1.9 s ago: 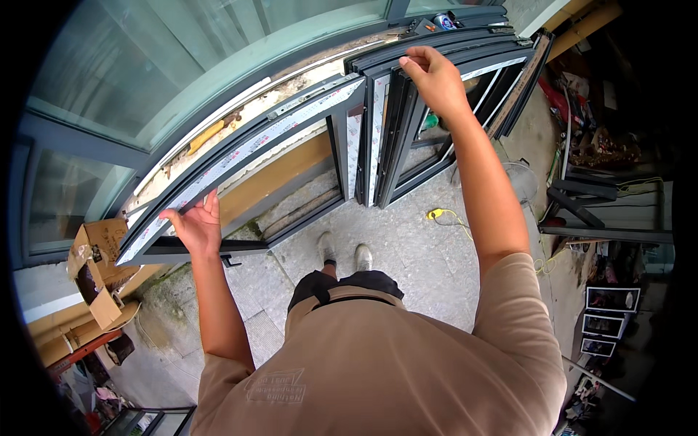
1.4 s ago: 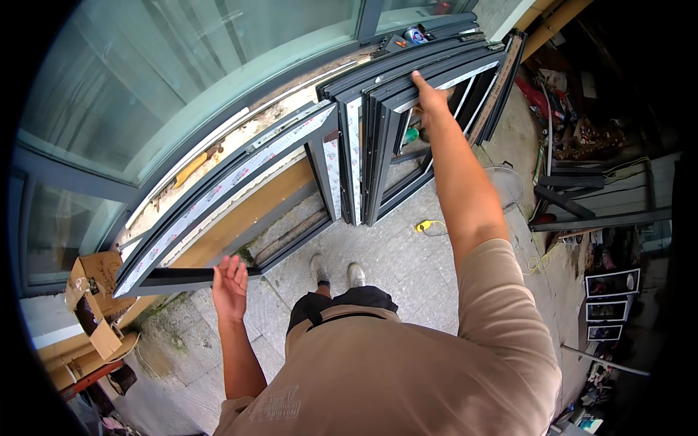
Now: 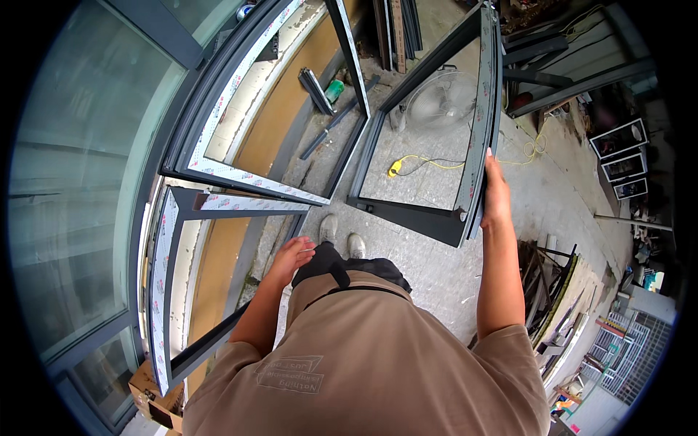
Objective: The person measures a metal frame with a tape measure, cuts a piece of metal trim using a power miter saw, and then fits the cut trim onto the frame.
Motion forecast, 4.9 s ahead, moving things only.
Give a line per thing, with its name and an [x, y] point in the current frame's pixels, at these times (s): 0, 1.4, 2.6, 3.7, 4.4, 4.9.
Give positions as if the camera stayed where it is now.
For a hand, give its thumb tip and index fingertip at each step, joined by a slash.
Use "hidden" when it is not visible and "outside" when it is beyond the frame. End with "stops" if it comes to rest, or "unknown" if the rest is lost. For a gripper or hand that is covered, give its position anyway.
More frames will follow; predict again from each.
dark gray metal window frame: [428, 147] [439, 254] [548, 371] [565, 354] [567, 345] [548, 341]
left hand: [300, 239]/[307, 238] [519, 223]/[531, 240] [599, 313]/[600, 321] [594, 315]/[594, 320] [593, 313]/[594, 317] [588, 304]/[587, 310]
right hand: [489, 151]/[476, 152] [437, 369]/[443, 350] [519, 423]/[537, 421] [545, 394]/[557, 390] [551, 386]/[560, 382] [555, 385]/[563, 387]

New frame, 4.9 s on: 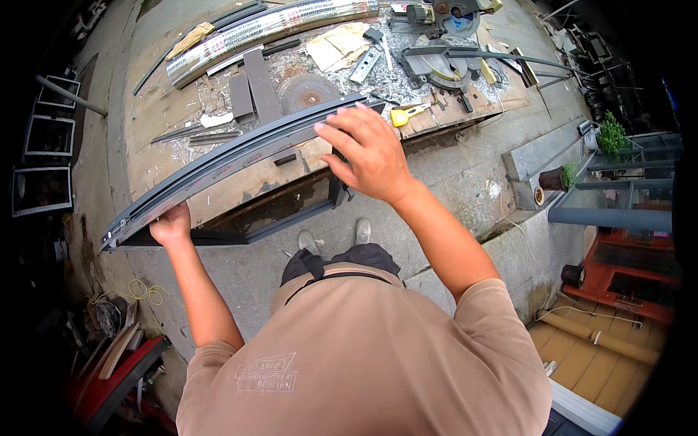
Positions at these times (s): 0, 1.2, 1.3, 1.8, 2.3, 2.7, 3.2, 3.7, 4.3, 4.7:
yellow tape measure: [399, 117] [391, 117] [394, 124] [364, 234] [355, 274] [383, 263] [387, 268] [363, 268] [371, 263] [381, 262]
left hand: [148, 203]/[154, 190] [320, 294]/[316, 294] [312, 280]/[307, 279] [318, 251]/[314, 238] [337, 271]/[332, 265] [367, 269]/[358, 264] [369, 275]/[360, 278] [346, 276]/[338, 278] [349, 269]/[341, 271] [369, 266]/[358, 269]
right hand: [334, 156]/[322, 129] [388, 124]/[398, 113] [392, 125]/[396, 121] [371, 212]/[357, 225] [340, 257]/[338, 260] [370, 269]/[371, 257] [378, 191]/[374, 182] [361, 89]/[357, 103] [382, 102]/[377, 109] [370, 283]/[358, 262]

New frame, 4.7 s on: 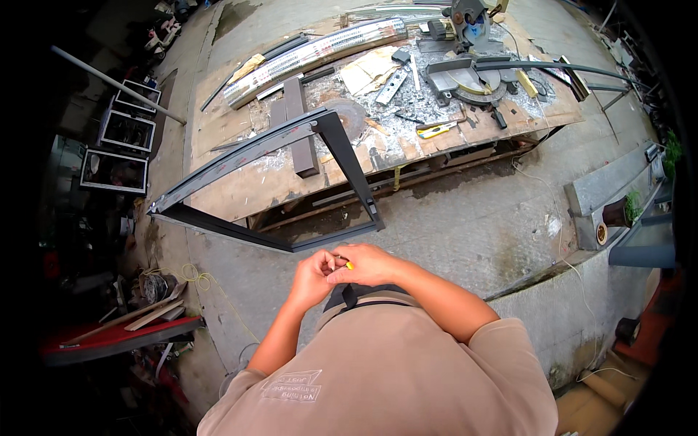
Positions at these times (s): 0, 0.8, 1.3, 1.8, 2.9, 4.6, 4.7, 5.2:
yellow tape measure: [349, 266] [451, 162] [366, 148] [370, 149] [373, 123] stops
left hand: [345, 270]/[332, 270] [197, 215]/[201, 212] [201, 190]/[206, 184] [201, 182]/[205, 179] [188, 193]/[192, 189] stops
right hand: [333, 283]/[336, 265] [441, 145]/[449, 144] [372, 124]/[384, 122] [367, 128]/[381, 126] [350, 128]/[364, 125] stops

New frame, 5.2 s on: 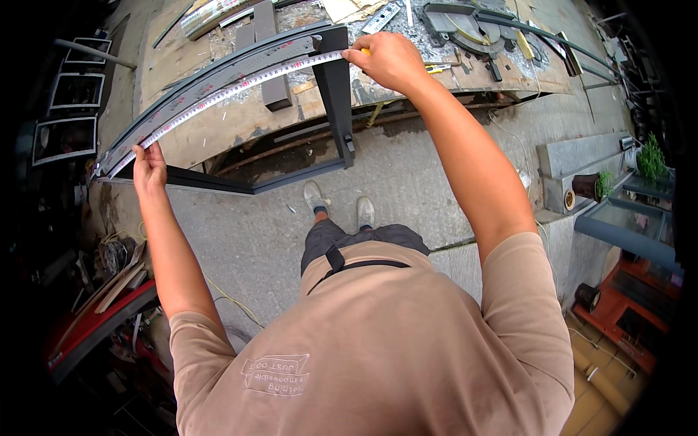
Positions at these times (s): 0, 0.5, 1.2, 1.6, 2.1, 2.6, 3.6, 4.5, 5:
yellow tape measure: [364, 52] [366, 55] [369, 64] [359, 69] [440, 141] [490, 198] [527, 81] [521, 51] [520, 60]
long gray metal trim strip: [556, 38] [556, 38] [556, 38] [556, 38] [556, 38] [556, 38] [556, 38] [543, 39] [533, 41]
left hand: [134, 147]/[140, 141] [137, 147]/[142, 141] [143, 152]/[150, 145] [139, 153]/[145, 146] [211, 157]/[217, 153] [456, 146]/[454, 148] [456, 61]/[454, 65] [485, 80]/[482, 82] [483, 40]/[480, 52]
right hand: [346, 55]/[358, 54] [346, 56]/[358, 56] [349, 61]/[363, 64] [346, 63]/[358, 66] [437, 140]/[439, 140] [494, 172]/[480, 183] [521, 56]/[515, 68] [519, 37]/[518, 40] [515, 41]/[514, 46]

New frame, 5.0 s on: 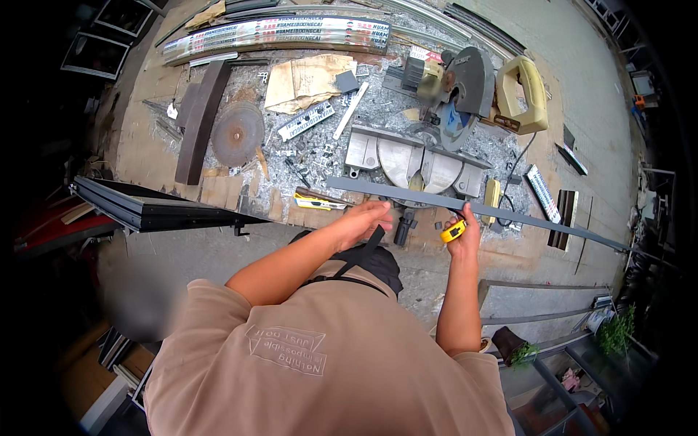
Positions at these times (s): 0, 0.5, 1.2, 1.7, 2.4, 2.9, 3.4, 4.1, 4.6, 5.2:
yellow tape measure: [454, 230] [355, 224] [367, 204] [382, 190] [385, 191] [382, 262] [392, 244] [406, 242] [447, 252] [426, 240]
long gray metal trim strip: [496, 213] [429, 201] [475, 201] [466, 190] [436, 179] [415, 175] [330, 149] stops
left hand: [386, 204]/[386, 209] [219, 167]/[234, 173] [245, 157]/[262, 161] [240, 144]/[255, 147] [240, 136]/[254, 138] [247, 136]/[262, 139] [296, 157]/[299, 155] [395, 238]/[397, 221] [313, 191]/[304, 177] [343, 197]/[355, 197]
right hand: [468, 204]/[462, 209] [361, 189]/[355, 199] [382, 177]/[373, 184] [400, 168]/[393, 171] [400, 168]/[394, 172] [393, 230]/[381, 237] [385, 214]/[375, 225] [383, 226]/[377, 213] [435, 229]/[431, 230] [414, 223]/[417, 227]

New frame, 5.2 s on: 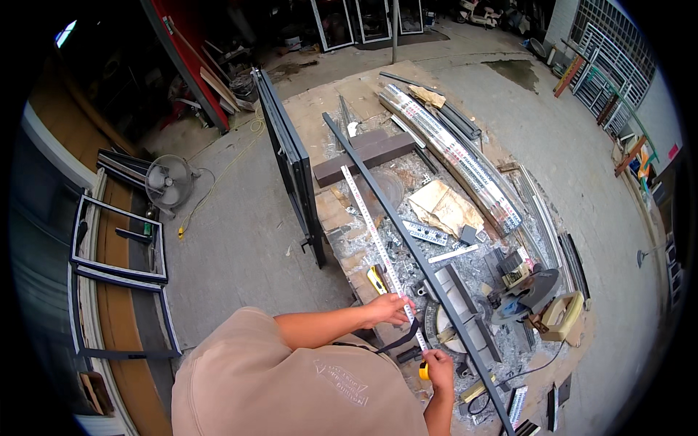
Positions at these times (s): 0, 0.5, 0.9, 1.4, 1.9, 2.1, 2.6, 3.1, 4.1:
yellow tape measure: [424, 371] [469, 370] [450, 331] [450, 332] [450, 333] [449, 332] [448, 329] [448, 325] [459, 336]
long gray metal trim strip: [423, 267] [423, 267] [419, 260] [421, 264] [422, 266] [421, 267] [421, 271] [439, 294] [438, 296]
left hand: [407, 298]/[411, 305] [372, 190]/[377, 194] [392, 211]/[393, 215] [392, 216]/[394, 221] [393, 218]/[395, 223] [391, 218]/[392, 221] [410, 251]/[418, 249] [404, 250]/[413, 245] [399, 235]/[408, 225]
right hand: [426, 355]/[424, 360] [470, 361]/[469, 365] [452, 317]/[451, 324] [452, 318]/[451, 325] [453, 318]/[452, 325] [453, 317]/[452, 324] [452, 315]/[453, 322] [449, 312]/[454, 321] [456, 333]/[461, 336]

